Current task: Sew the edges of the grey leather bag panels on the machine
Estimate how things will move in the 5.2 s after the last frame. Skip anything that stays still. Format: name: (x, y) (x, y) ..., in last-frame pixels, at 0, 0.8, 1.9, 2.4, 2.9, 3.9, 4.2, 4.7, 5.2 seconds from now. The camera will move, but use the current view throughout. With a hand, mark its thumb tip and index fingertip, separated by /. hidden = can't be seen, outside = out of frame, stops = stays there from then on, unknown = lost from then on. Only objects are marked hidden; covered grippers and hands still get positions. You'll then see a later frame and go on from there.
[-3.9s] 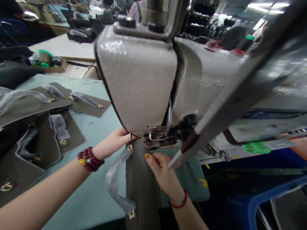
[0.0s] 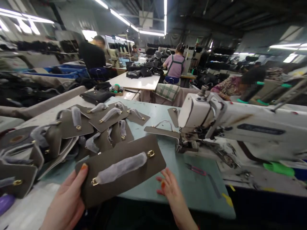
grey leather bag panel with wrapped handle: (121, 169) (161, 202) (174, 217) (156, 202) (142, 168) (165, 153) (161, 149) (162, 147) (161, 145)
left hand: (92, 163)/(96, 160) (167, 229)/(157, 189) (147, 190)/(151, 188) unknown
right hand: (163, 182)/(162, 168) (179, 194)/(176, 205) (223, 213)/(214, 207) (211, 210)/(201, 211) (169, 181)/(166, 176) (181, 145)/(173, 156) stops

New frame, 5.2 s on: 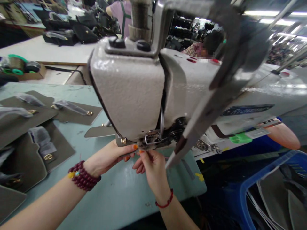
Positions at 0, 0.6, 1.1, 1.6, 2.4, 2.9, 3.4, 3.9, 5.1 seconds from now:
grey leather bag panel with wrapped handle: (100, 132) (100, 132) (100, 132) (100, 132) (111, 128) (103, 130) hidden hidden hidden
grey leather bag panel with wrapped handle: (126, 143) (118, 133) (104, 142) (106, 158) (122, 165) (122, 165) (122, 165) (117, 165) (96, 165)
pink thread snips: (170, 160) (170, 160) hidden hidden (175, 159) (128, 145) (174, 164) (182, 172) (182, 172)
left hand: (138, 147)/(137, 149) (138, 147)/(132, 149) (140, 148)/(141, 160) (144, 151)/(146, 161) (119, 131)/(126, 125) (90, 137)/(97, 127) unknown
right hand: (142, 148)/(136, 163) (136, 157)/(130, 167) (150, 156)/(144, 166) (164, 156)/(160, 164) (178, 161)/(172, 161) (131, 149)/(134, 153) (175, 168)/(174, 162) (144, 159)/(141, 166) (151, 159)/(141, 165)

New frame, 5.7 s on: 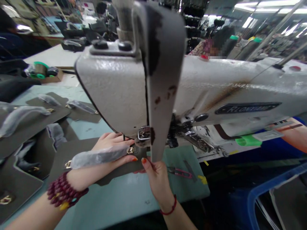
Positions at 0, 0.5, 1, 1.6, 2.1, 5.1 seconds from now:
grey leather bag panel with wrapped handle: (98, 160) (100, 156) (115, 150) (111, 159) (111, 157) (138, 188)
right hand: (143, 157)/(134, 165) (143, 151)/(137, 160) (142, 143)/(139, 162) (144, 146)/(141, 158) (143, 145)/(141, 158) (144, 176)/(140, 187)

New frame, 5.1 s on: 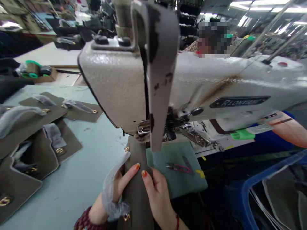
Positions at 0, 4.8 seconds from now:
grey leather bag panel with wrapped handle: (138, 185) (132, 160)
left hand: (137, 167)/(137, 157) (135, 138)/(139, 138)
right hand: (144, 172)/(141, 183) (140, 145)/(142, 157)

